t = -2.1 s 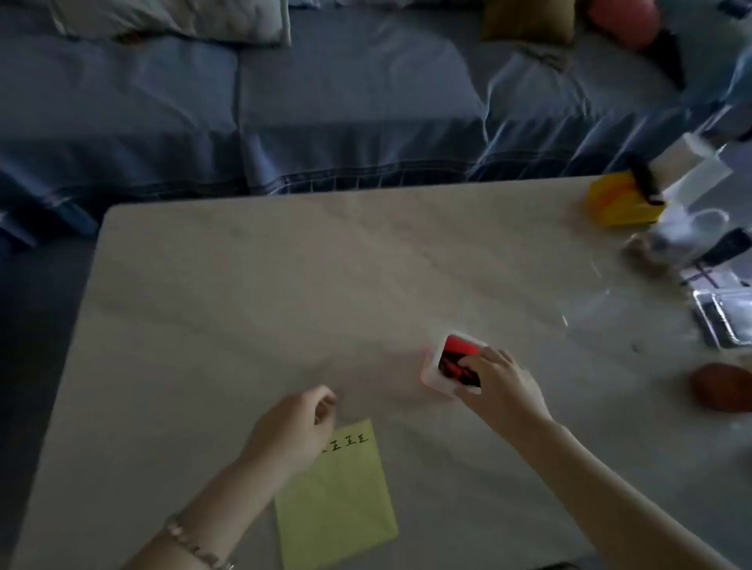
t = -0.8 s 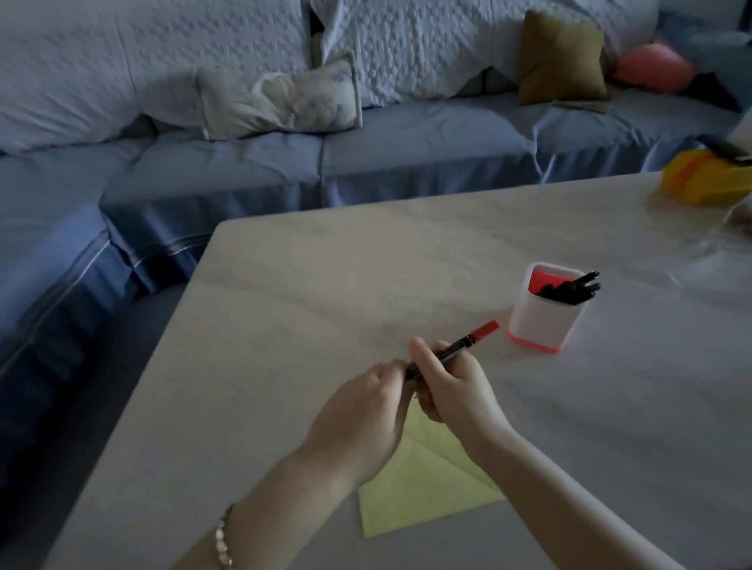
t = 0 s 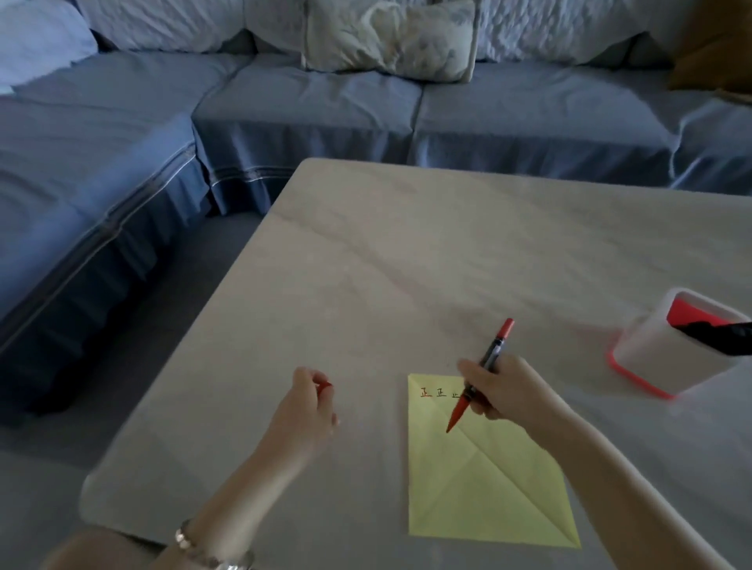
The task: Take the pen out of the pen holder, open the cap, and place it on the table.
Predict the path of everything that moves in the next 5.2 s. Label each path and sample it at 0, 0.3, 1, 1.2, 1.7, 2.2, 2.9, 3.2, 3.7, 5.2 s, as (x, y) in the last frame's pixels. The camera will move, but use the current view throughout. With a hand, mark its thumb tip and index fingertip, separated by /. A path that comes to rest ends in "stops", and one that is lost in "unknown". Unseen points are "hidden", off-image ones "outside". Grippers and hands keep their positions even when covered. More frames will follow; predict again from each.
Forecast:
red marker: (481, 375) (367, 347) (340, 353) stops
red marker cap: (322, 385) (300, 363) (315, 371) stops
slim black marker with white lettering: hidden hidden hidden hidden outside (601, 350) (501, 368) (513, 365) (501, 356) (432, 332)
slim black marker cap: hidden hidden hidden hidden hidden hidden hidden (417, 402) (374, 359) (376, 355)
left hand: (325, 384)/(328, 385) (308, 357)/(305, 358) (355, 362)/(348, 356) (437, 390)/(440, 367) (443, 418)/(432, 382) (488, 358)/(498, 385) (456, 386)/(461, 412) (442, 389)/(430, 395) (374, 333)/(374, 337) (469, 361)/(478, 371)
right hand: (451, 365)/(462, 390) (345, 343)/(369, 338) (433, 351)/(427, 339) (595, 337)/(582, 323) (713, 319)/(703, 315) (528, 398)/(520, 368) (443, 361)/(459, 398) (471, 351)/(481, 381) (477, 356)/(477, 372) (734, 314)/(733, 306)

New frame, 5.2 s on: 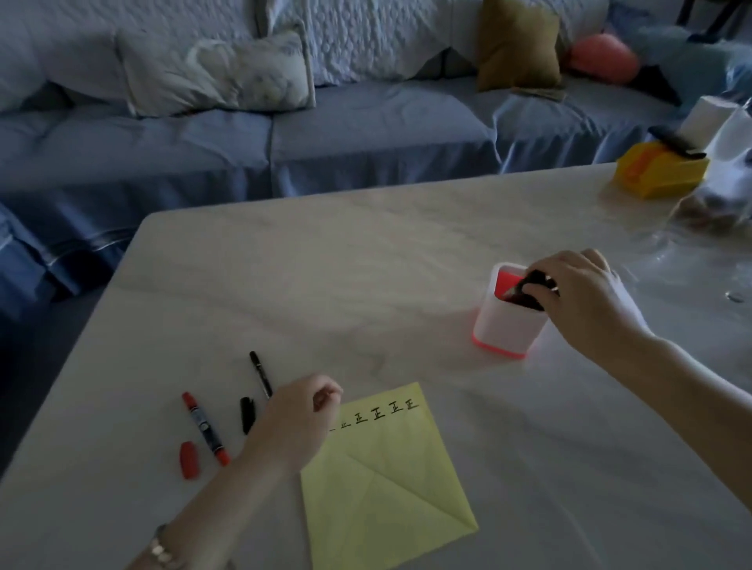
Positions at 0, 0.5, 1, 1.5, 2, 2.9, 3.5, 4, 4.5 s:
thick black marker: (532, 286) (337, 364) (380, 396) (387, 400) (380, 432) (414, 307) (366, 373) (319, 360) (320, 358)
wide black marker cap: hidden hidden hidden hidden hidden hidden (307, 363) (301, 376) (296, 376)
left hand: (337, 390)/(348, 398) (357, 372)/(369, 381) (371, 413)/(371, 432) (383, 422)/(378, 434) (393, 447)/(374, 480) (269, 436)/(258, 477) (307, 361)/(306, 359) (300, 358)/(291, 361) (351, 367)/(357, 365)
right hand: (528, 280)/(528, 272) (364, 424)/(350, 392) (356, 390)/(371, 428) (362, 395)/(378, 426) (406, 344)/(413, 383) (415, 247)/(422, 267) (353, 353)/(351, 346) (313, 343)/(327, 351) (519, 273)/(523, 256)

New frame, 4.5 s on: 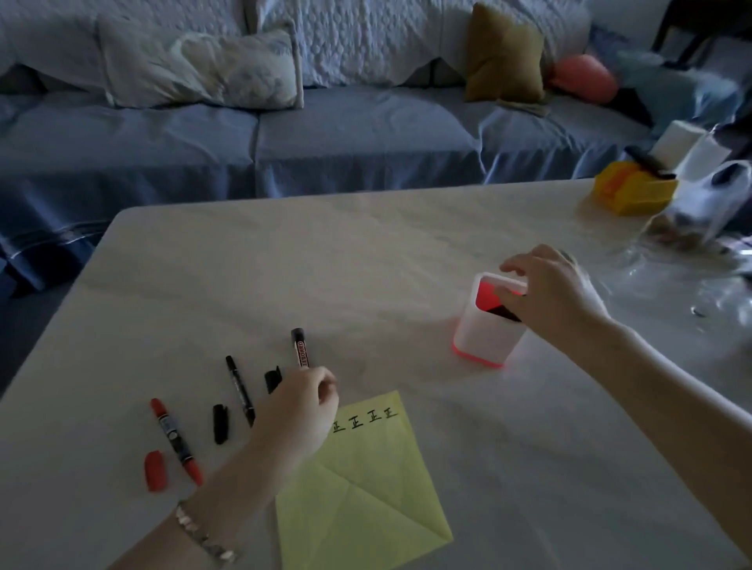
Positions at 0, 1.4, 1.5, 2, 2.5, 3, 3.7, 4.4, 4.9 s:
grey pen: hidden (370, 396) (364, 396) (366, 393) (382, 353) (339, 359) (342, 371) stops
small grey pen cap: hidden hidden hidden hidden hidden (309, 356) (338, 352) (332, 365) (327, 374)
black twin-tip marker: hidden hidden hidden hidden hidden hidden (514, 312) (373, 350) (392, 393)
left hand: (329, 375)/(335, 374) (356, 411)/(361, 404) (357, 413)/(361, 412) (359, 409)/(353, 434) (291, 429)/(303, 441) (314, 347)/(320, 346) (339, 345)/(340, 355) (392, 359)/(408, 379) (367, 414)/(376, 434)
right hand: (498, 285)/(503, 268) (370, 376)/(359, 383) (366, 372)/(352, 389) (353, 372)/(359, 419) (379, 352)/(397, 377) (341, 353)/(358, 342) (512, 308)/(517, 310) (397, 394)/(388, 381) (355, 389)/(364, 427)

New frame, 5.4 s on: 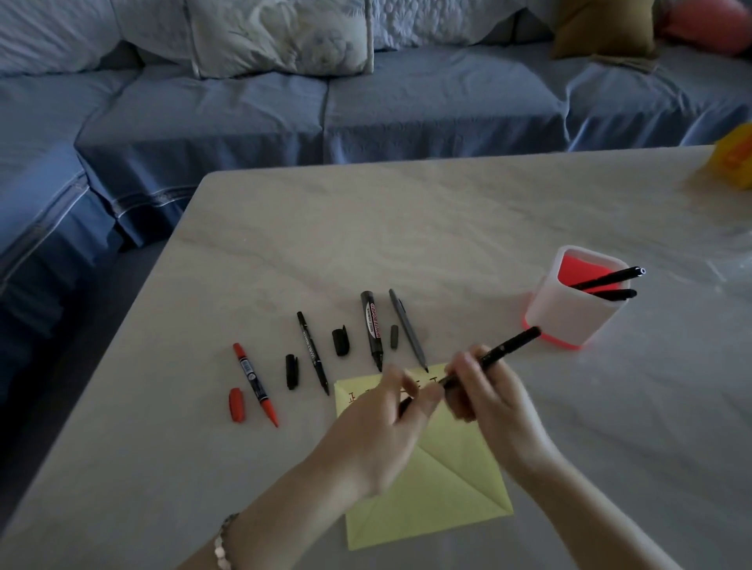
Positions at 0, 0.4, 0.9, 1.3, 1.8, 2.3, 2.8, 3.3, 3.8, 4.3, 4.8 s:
black twin-tip marker: (484, 360) (473, 302) (460, 317) stops
black marker cap: (405, 405) (354, 368) (436, 330) (441, 317) (439, 324) (436, 330) stops
black twin-tip marker: (607, 279) (607, 279) (607, 279) (604, 279) (604, 297) (455, 341) (482, 356) (542, 334) (517, 328) (511, 341) (511, 341)
black marker cap: hidden hidden hidden hidden hidden hidden hidden (440, 322) (486, 311) (484, 337) (487, 335)
black twin-tip marker: (615, 295) (615, 295) (615, 295) (615, 295) (615, 295) (615, 295) (615, 295) (615, 295) (615, 295) (614, 294) (499, 313)
left hand: (441, 377)/(431, 396) (362, 361)/(368, 364) (437, 304)/(437, 302) (443, 313)/(440, 309) (476, 318)/(490, 334) (431, 355)/(434, 377) (463, 394)/(466, 373) (439, 322)/(451, 316) (495, 305)/(488, 301) (489, 308)/(482, 306) (442, 328)/(461, 353)
right hand: (454, 349)/(454, 379) (458, 309)/(464, 324) (451, 319)/(468, 321) (590, 273)/(596, 263) (592, 288)/(581, 283) (443, 355)/(447, 346) (442, 355)/(448, 376) (521, 321)/(530, 339) (510, 328)/(519, 344) (605, 285)/(620, 268) (494, 362)/(489, 349)

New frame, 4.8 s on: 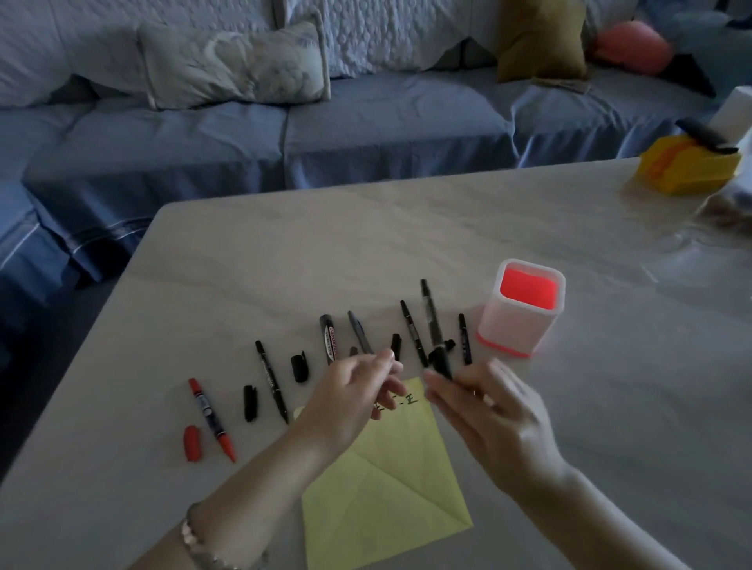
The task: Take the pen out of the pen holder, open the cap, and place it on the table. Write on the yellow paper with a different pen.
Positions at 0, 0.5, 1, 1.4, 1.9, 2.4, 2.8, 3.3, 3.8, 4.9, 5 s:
black twin-tip marker: (435, 330) (342, 412) (344, 427) (392, 424) (396, 441) (433, 442) (370, 422) (362, 428) stops
black marker cap: hidden hidden hidden (178, 480) (167, 490) (158, 499) stops
left hand: (388, 347)/(408, 370) (329, 425)/(338, 440) (318, 455)/(318, 450) (193, 469)/(188, 463) (194, 492)/(178, 465) (353, 566)/(340, 500) (352, 559)/(342, 493) stops
right hand: (434, 377)/(431, 365) (328, 416)/(331, 416) (318, 424)/(332, 457) (381, 402)/(390, 429) (378, 422)/(378, 450) (396, 425)/(388, 434) (329, 407)/(346, 433) (331, 419)/(340, 440) (334, 418)/(342, 439) (334, 423)/(342, 440) (334, 425)/(342, 442)

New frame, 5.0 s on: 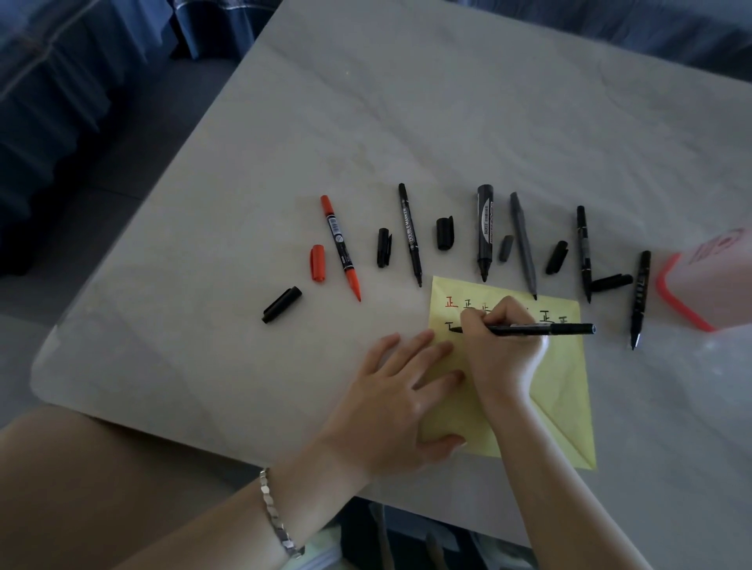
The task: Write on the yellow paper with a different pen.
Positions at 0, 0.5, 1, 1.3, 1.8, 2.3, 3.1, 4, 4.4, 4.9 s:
red marker: (341, 247) (341, 247) (341, 247) (341, 247) (341, 247) (341, 247) (416, 210) (550, 329) stops
black twin-tip marker: (523, 329) (526, 330) (519, 329) (536, 327) (548, 264) (309, 288) (311, 282) stops
left hand: (460, 438)/(455, 376) (460, 436)/(454, 376) (460, 435)/(458, 375) (460, 436)/(455, 376) (427, 437)/(432, 399) (297, 389)/(307, 379) (305, 387)/(319, 371) (474, 404)/(478, 376) stops
right hand: (471, 311)/(490, 334) (473, 309)/(492, 334) (465, 314)/(486, 334) (487, 312)/(504, 333) (485, 259)/(483, 279) (297, 300)/(315, 275) (396, 236)/(408, 254) (495, 291)/(503, 328) (493, 299)/(495, 327) (497, 303)/(500, 331)

